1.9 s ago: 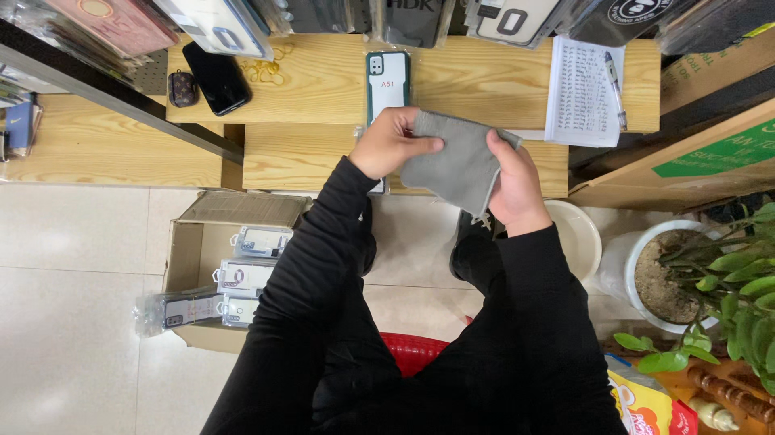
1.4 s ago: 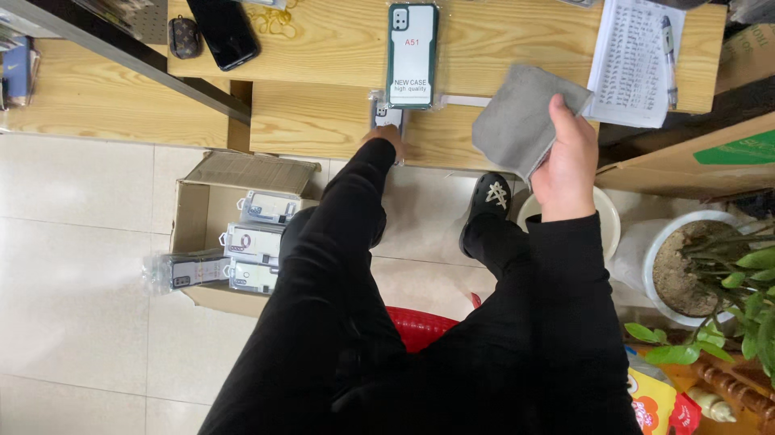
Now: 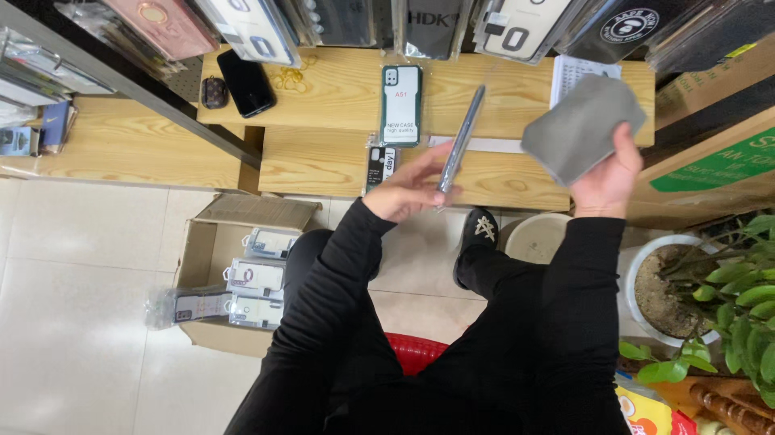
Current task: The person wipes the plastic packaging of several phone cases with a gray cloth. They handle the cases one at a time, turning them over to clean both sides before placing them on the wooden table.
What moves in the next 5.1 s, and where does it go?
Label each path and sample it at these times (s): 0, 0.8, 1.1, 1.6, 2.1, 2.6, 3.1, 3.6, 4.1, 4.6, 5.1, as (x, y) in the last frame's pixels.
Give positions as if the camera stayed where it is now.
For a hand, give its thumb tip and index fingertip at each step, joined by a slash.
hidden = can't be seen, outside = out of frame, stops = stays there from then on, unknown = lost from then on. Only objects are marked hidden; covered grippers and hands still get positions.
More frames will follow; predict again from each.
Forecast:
gray cloth: (581, 127) (481, 159) (459, 136) (441, 155) (401, 194) (488, 152) (430, 180) (402, 197) (437, 200) (448, 197) (439, 197)
navy-edged phone case in plastic packaging: (461, 141) (436, 167) (439, 181) (427, 178) (393, 138) (445, 181) (429, 166) (382, 139) (390, 133) (404, 143) (388, 142)
left hand: (443, 207)/(455, 150) (433, 187)/(435, 154) (446, 190)/(456, 164) (423, 168)/(444, 158) (370, 139)/(404, 131) (439, 175)/(450, 159) (399, 154)/(427, 147) (362, 131)/(372, 130) (373, 134)/(377, 118) (426, 167)/(424, 154) (406, 170)/(408, 167)
right hand: (623, 130)/(607, 103) (487, 148)/(479, 153) (441, 170)/(453, 133) (419, 197)/(422, 155) (391, 239)/(377, 209) (490, 185)/(484, 134) (400, 222)/(399, 182) (387, 243)/(374, 215) (470, 181)/(450, 176) (461, 180)/(443, 178) (453, 198)/(435, 200)

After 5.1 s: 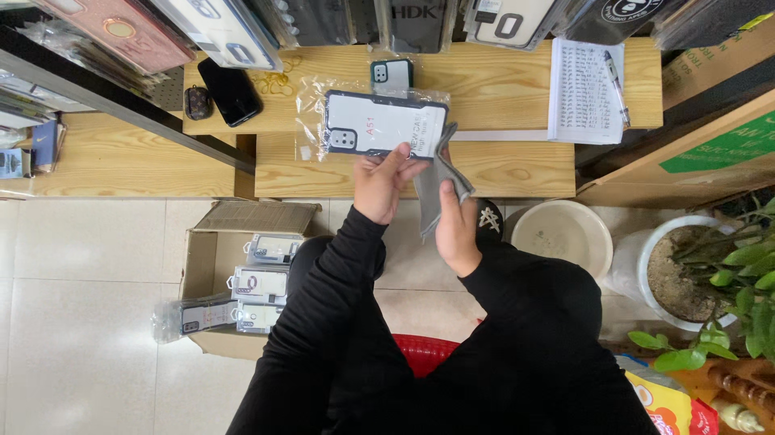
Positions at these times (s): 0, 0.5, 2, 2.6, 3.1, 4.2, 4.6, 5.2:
gray cloth: (441, 181) (456, 177) (499, 143) (454, 157) (481, 146) (460, 168) (466, 133) (430, 157)
navy-edged phone case in plastic packaging: (384, 126) (401, 126) (425, 144) (418, 147) (429, 149) (405, 140) (444, 185) (423, 150)
left hand: (406, 154)/(408, 151) (424, 153)/(420, 139) (418, 178)/(427, 145) (430, 164)/(426, 140) (431, 174)/(435, 142) (414, 159)/(404, 123) (456, 205)/(465, 152) (392, 132)/(430, 135)
right hand: (455, 181)/(437, 185) (466, 157)/(439, 158) (520, 151)/(503, 142) (450, 169)/(440, 189) (490, 144)/(475, 130) (466, 138)/(465, 157) (437, 182)/(437, 135) (403, 210)/(392, 176)

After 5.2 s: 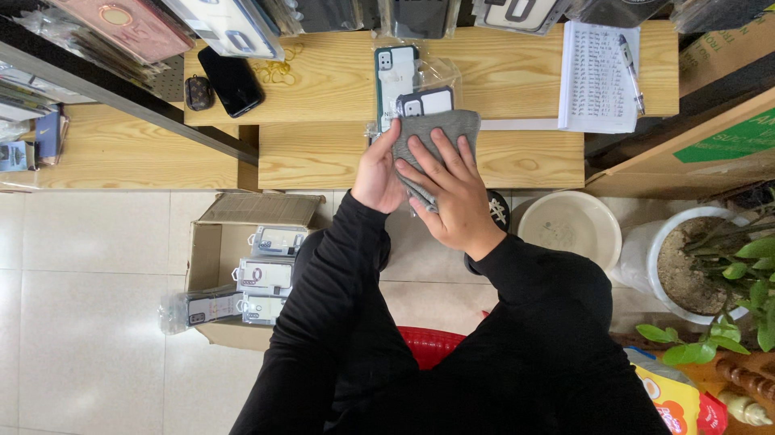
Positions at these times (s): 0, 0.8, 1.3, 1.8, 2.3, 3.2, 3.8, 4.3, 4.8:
gray cloth: (436, 147) (452, 191) (408, 194) (447, 171) (492, 147) (477, 140) (422, 209) (465, 179) (490, 146)
navy-edged phone case in plastic packaging: (429, 140) (372, 115) (401, 140) (445, 157) (450, 170) (453, 186) (398, 129) (434, 157) (455, 172)
left hand: (397, 121)/(435, 124) (340, 96)/(371, 81) (369, 118)/(420, 110) (430, 149)/(459, 136) (447, 154)/(467, 144) (469, 166)/(464, 139) (392, 111)/(378, 82) (444, 150)/(426, 107) (468, 167)/(451, 124)
right hand: (408, 202)/(396, 167) (469, 176)/(466, 177) (401, 242)/(385, 208) (441, 201)/(433, 162) (505, 158)/(495, 122) (478, 170)/(468, 134) (417, 206)/(408, 193) (466, 179)/(460, 151) (494, 148)/(480, 123)

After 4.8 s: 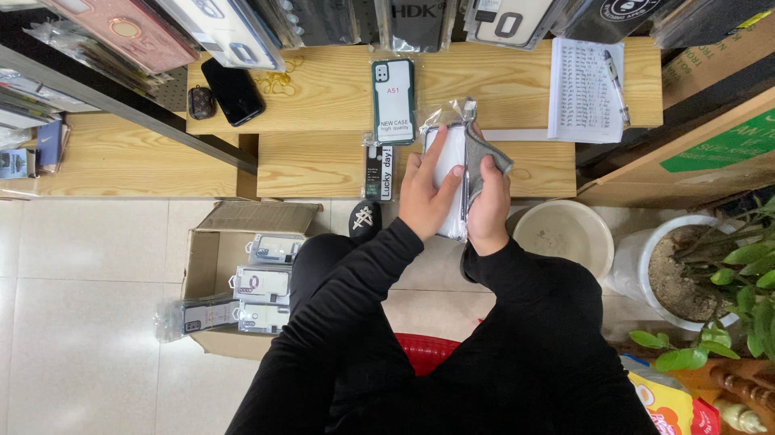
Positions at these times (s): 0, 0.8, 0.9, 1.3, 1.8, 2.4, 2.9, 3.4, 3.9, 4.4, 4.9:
gray cloth: (481, 155) (467, 137) (473, 132) (409, 189) (442, 162) (469, 142) (448, 151) (441, 163) (478, 142) (444, 153) (476, 159)
navy-edged phone case in plastic packaging: (448, 180) (447, 187) (447, 187) (395, 130) (435, 161) (438, 191) (425, 191) (420, 198) (427, 198) (421, 206) (417, 200)
left hand: (460, 175)/(444, 134) (460, 175)/(466, 147) (456, 168)/(464, 147) (369, 110)/(384, 96) (413, 139)/(439, 129) (447, 197)/(459, 155) (440, 183)/(450, 169) (441, 188)/(455, 171) (437, 187)/(441, 132) (436, 187)/(441, 146) (431, 190)/(431, 128)
right hand: (484, 157)/(472, 133) (458, 173)/(458, 130) (469, 163)/(468, 123) (381, 239)/(376, 202) (413, 205)/(408, 165) (476, 165)/(467, 128) (446, 185)/(437, 154) (428, 200)/(418, 166) (478, 165)/(469, 134) (451, 176)/(435, 158) (505, 165)/(481, 169)

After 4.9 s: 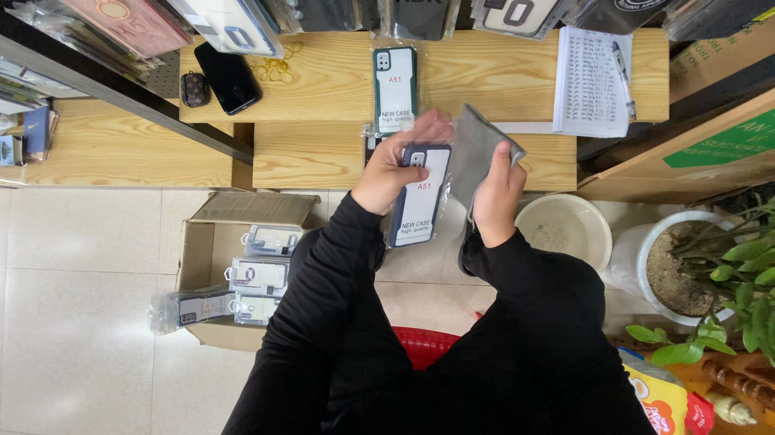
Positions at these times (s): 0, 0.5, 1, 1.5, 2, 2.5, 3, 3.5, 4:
gray cloth: (480, 151) (454, 141) (500, 141) (492, 147) (461, 139) (489, 135) (441, 151) (452, 142) (482, 152)
navy-edged phone case in plastic packaging: (420, 193) (428, 211) (433, 208) (428, 204) (432, 211) (434, 209) (424, 216) (424, 213) (418, 186)
left hand: (435, 183)/(436, 119) (447, 202)/(461, 166) (442, 190)/(452, 123) (421, 189)/(443, 118) (431, 190)/(449, 133) (435, 185)/(449, 132) (432, 194)/(443, 161) (427, 199)/(443, 159) (415, 181)/(428, 114)
right hand: (509, 158)/(485, 162) (454, 164)/(459, 120) (529, 140)/(502, 133) (532, 150)/(504, 139) (458, 170)/(461, 129) (486, 169)/(480, 130) (424, 205)/(410, 158) (446, 185)/(437, 146) (507, 145)/(489, 145)

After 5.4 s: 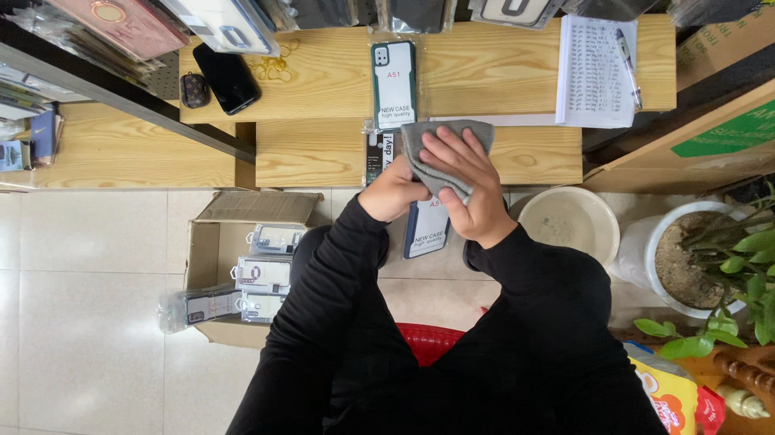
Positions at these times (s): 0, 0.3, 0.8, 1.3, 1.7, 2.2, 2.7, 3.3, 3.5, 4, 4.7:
gray cloth: (446, 152) (438, 172) (455, 152) (478, 147) (475, 165) (486, 145) (430, 165) (483, 134) (491, 131) (430, 163) (498, 121)
navy-edged phone case in plastic packaging: (429, 210) (424, 224) (421, 212) (420, 211) (424, 167) (424, 148) (425, 129) (446, 165) (419, 143) (384, 114) (438, 150)
left hand: (430, 202)/(444, 185) (433, 205)/(449, 180) (413, 198)/(435, 144) (416, 201)/(447, 135) (410, 145)/(373, 101) (426, 134)/(433, 118) (385, 126)/(428, 110) (450, 172)/(449, 132) (421, 154)/(411, 107) (364, 110)/(357, 82) (421, 141)/(417, 103)
right hand: (441, 197)/(421, 158) (420, 220)/(398, 179) (468, 191)/(440, 158) (500, 150)/(482, 143) (497, 135)/(476, 131) (516, 148)/(504, 131) (396, 209)/(394, 163) (498, 126)/(483, 95) (538, 104)/(504, 93) (428, 197)/(422, 163) (503, 137)/(495, 132)

